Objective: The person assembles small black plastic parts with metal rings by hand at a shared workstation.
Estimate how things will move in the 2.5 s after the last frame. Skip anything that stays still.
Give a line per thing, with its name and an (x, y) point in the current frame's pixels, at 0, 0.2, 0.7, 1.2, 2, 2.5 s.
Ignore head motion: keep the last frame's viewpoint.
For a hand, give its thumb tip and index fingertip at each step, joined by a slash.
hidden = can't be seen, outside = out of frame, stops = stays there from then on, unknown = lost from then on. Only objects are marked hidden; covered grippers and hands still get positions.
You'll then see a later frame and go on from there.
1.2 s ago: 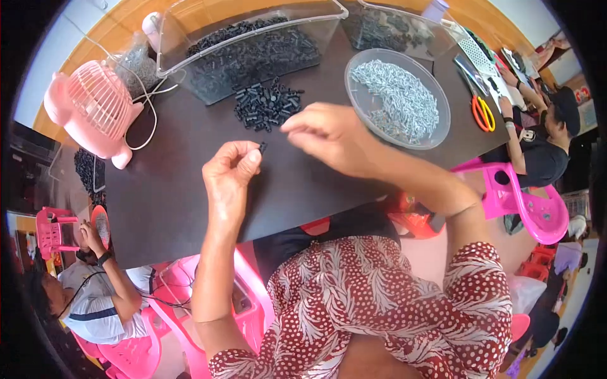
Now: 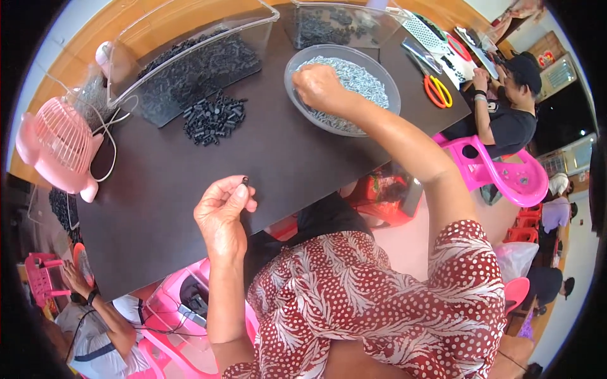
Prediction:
small black plastic part: (245, 181) (244, 178) (247, 181) (244, 187) (220, 192) (218, 197)
small metal ring: hidden hidden (247, 178) (236, 183) (220, 190) (218, 195)
left hand: (245, 185)/(242, 178) (243, 183)/(242, 176) (246, 186)/(243, 177) (244, 191)/(240, 182) (221, 196)/(218, 187) (219, 202)/(215, 193)
right hand: (301, 86)/(304, 85) (305, 84)/(308, 81) (256, 175)/(255, 170) (252, 186)/(244, 183) (248, 122)/(246, 120) (258, 104)/(258, 100)

